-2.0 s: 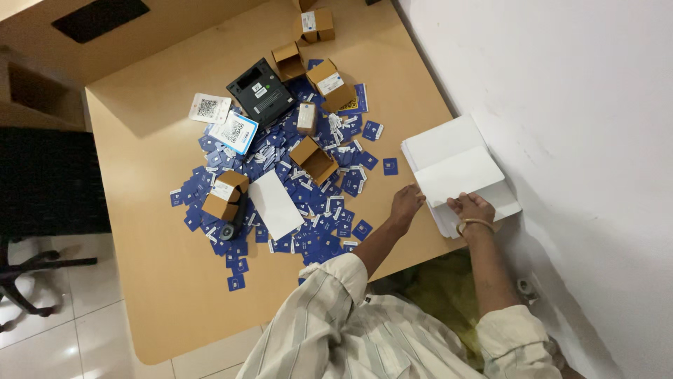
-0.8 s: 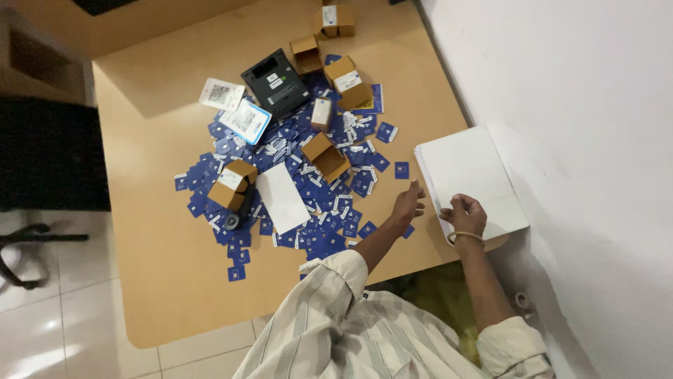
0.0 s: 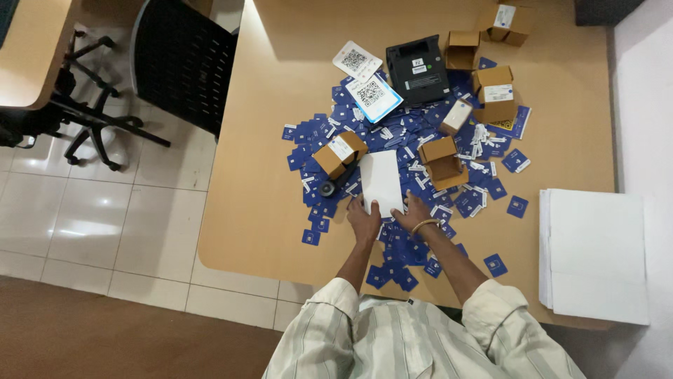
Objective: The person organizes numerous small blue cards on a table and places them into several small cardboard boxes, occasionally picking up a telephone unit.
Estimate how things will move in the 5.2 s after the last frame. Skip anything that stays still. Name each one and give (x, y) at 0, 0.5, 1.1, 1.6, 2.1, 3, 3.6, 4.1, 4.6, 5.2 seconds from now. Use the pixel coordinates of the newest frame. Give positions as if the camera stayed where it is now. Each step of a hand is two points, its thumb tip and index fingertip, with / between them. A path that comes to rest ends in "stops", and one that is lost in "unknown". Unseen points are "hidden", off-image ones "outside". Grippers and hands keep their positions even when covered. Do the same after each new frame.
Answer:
white paper sheet: (381, 183) (389, 176) (415, 174) (469, 181) (563, 236) (602, 279) (594, 278) (599, 274) (593, 288) (593, 288)
left hand: (373, 202)/(360, 195) (380, 197)/(373, 192) (391, 193)/(390, 184) (428, 199)/(420, 188) (514, 226)/(522, 227) (563, 267)/(552, 266) (571, 270)/(546, 264) (567, 268)/(544, 264) (496, 228)/(480, 208) (395, 219)/(392, 197)
right hand: (391, 210)/(411, 189) (403, 189)/(403, 190) (431, 175)/(430, 177) (485, 199)/(481, 199) (574, 260)/(575, 259) (617, 301)/(619, 306) (623, 300)/(618, 314) (630, 294)/(638, 318) (504, 233)/(537, 223) (400, 222)/(406, 201)

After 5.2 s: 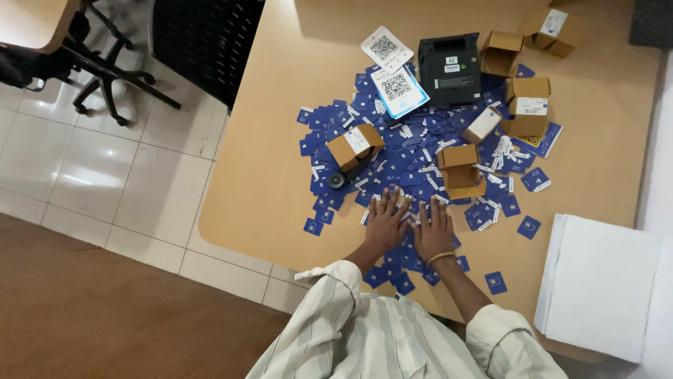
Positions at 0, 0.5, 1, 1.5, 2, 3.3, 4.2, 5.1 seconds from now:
blue-edged QR sheet with white back: (400, 91) (400, 91) (393, 79) (461, 73) (487, 143) (448, 192) (508, 195) (594, 279)
pile of small blue cards: (410, 163) (413, 148) (409, 148) stops
left hand: (408, 221)/(409, 197) (411, 173)/(412, 152) (416, 180)/(411, 143) (427, 173)/(433, 121) (460, 185)/(458, 163) (457, 207)/(450, 187) (453, 198)/(431, 172) (565, 261)/(586, 242)
right hand: (412, 224)/(422, 203) (411, 146)/(420, 138) (404, 101)/(400, 85) (475, 100)/(474, 106) (492, 166)/(506, 161) (462, 216)/(456, 201) (529, 221)/(522, 217) (584, 301)/(583, 295)

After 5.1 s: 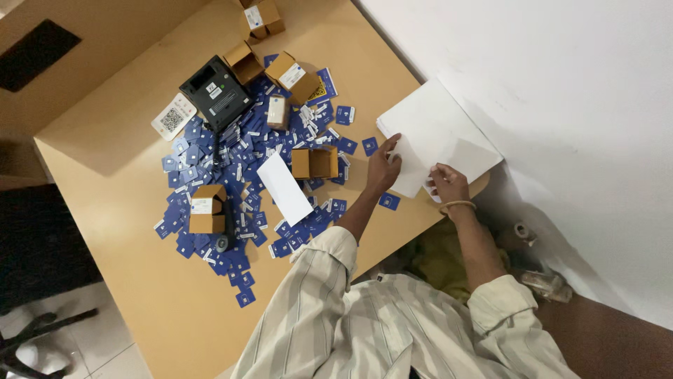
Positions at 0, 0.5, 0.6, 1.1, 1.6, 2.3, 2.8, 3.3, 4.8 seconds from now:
blue-edged QR sheet with white back: (433, 147) (425, 129) (422, 121) (422, 115) (418, 112) (412, 121) stops
white paper sheet: (284, 188) (284, 188) (284, 188) (284, 188) (284, 188) (284, 188) (275, 194) (287, 192) (358, 153)
left hand: (397, 157)/(395, 134) (380, 142)/(386, 140) (377, 137)/(385, 134) (393, 127)/(390, 122) (397, 126)/(387, 123) (392, 126)/(384, 126) (291, 184)/(268, 180) (272, 216)/(261, 214) (324, 195)/(316, 185)
right hand: (433, 169)/(433, 165) (439, 140)/(439, 139) (436, 135)/(437, 134) (436, 130)/(436, 130) (454, 126)/(455, 125) (453, 132)/(453, 127) (364, 167)/(361, 162) (297, 210)/(303, 203) (370, 165)/(370, 165)

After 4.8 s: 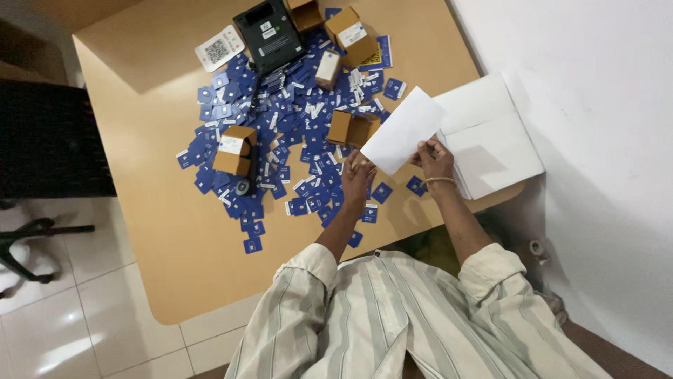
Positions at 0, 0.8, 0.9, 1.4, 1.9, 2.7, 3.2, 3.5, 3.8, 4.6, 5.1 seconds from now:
white paper sheet: (404, 131) (472, 143) (474, 145) (481, 143) (481, 156) stops
pile of small blue cards: (289, 126) (289, 126) (289, 126) (289, 126) (289, 126) (289, 126) (293, 139) (292, 143) (287, 141) (286, 134) (286, 132)
left hand: (365, 162)/(357, 151) (423, 147)/(429, 147) (430, 148)/(433, 149) (449, 151)/(449, 151) (460, 159)/(458, 157) (385, 192)/(371, 170) (334, 213)/(307, 192) (331, 215)/(307, 187) (324, 215)/(299, 175) (317, 201)/(298, 152) (321, 172)/(305, 150)
right hand: (420, 143)/(419, 144) (490, 159)/(487, 160) (492, 160)/(490, 160) (501, 157)/(504, 159) (512, 160)/(511, 168) (396, 202)/(397, 183) (349, 220)/(347, 185) (333, 218)/(329, 180) (330, 225)/(319, 170) (325, 213)/(320, 157) (299, 176)/(283, 154)

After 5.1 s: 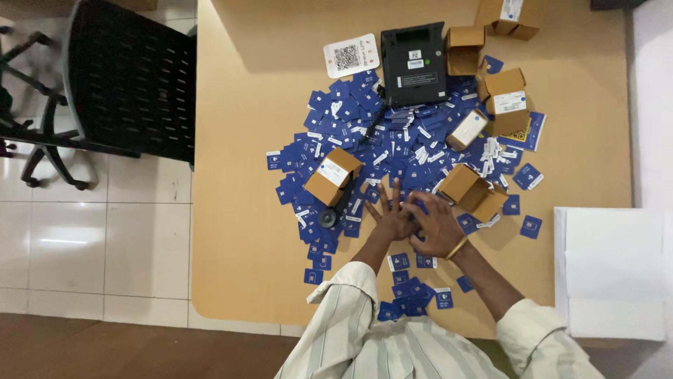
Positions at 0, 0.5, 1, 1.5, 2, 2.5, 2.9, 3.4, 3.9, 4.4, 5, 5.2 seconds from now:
black telephone base: (413, 64) (417, 66) (413, 60) (410, 71) (416, 80) (430, 152) (440, 201) (440, 250) (439, 254) (432, 227) stops
pile of small blue cards: (400, 163) (385, 159) stops
left hand: (423, 221)/(413, 190) (422, 230)/(411, 189) (420, 227)/(409, 187) (420, 225)/(409, 186) (425, 225)/(412, 186) (418, 210)/(410, 189) (392, 228)/(399, 220) (405, 239)/(407, 233) (394, 253)/(393, 253) (374, 257)/(379, 258) (326, 213)/(301, 208) (322, 215)/(306, 212)
right hand: (415, 236)/(407, 207) (400, 106)/(444, 72) (385, 99)/(433, 62) (389, 117)/(431, 69) (411, 115)/(436, 98) (456, 175)/(433, 168) (494, 234)/(449, 216) (496, 296)/(453, 281) (469, 285)/(463, 259) (454, 241)/(463, 224) (453, 250)/(494, 234) (454, 254)/(493, 237)

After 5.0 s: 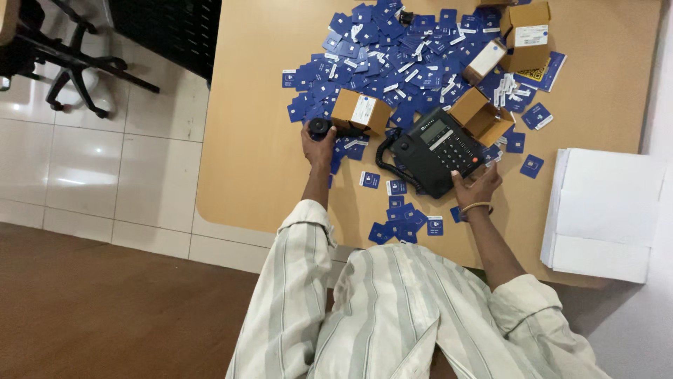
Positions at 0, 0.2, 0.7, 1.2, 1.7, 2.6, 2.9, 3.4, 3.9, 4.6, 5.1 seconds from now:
black telephone handset: (336, 130) (339, 133) (323, 152) (327, 158) (313, 159) (323, 178) (318, 177) (358, 191) (393, 176) (417, 170) (420, 170)
small cardboard box with white label: (361, 113) (361, 113) (361, 113) (361, 113) (372, 147) (321, 66) stops
left hand: (332, 127)/(308, 120) (328, 128)/(313, 125) (300, 151)/(289, 147) (300, 159)/(289, 150) (281, 157)/(270, 149) (290, 173)/(283, 166) (280, 169)/(280, 163) (321, 166)/(322, 163) (382, 156)/(367, 144) (417, 146)/(392, 138) (413, 150)/(392, 141)
right hand: (453, 174)/(497, 159) (454, 177)/(495, 163) (454, 181)/(486, 163) (380, 182)/(394, 145) (370, 168)/(376, 129) (350, 157)/(350, 144) (365, 191)/(364, 188) (413, 203)/(412, 196) (453, 221)/(460, 214) (476, 214)/(482, 212) (474, 224)/(480, 219)

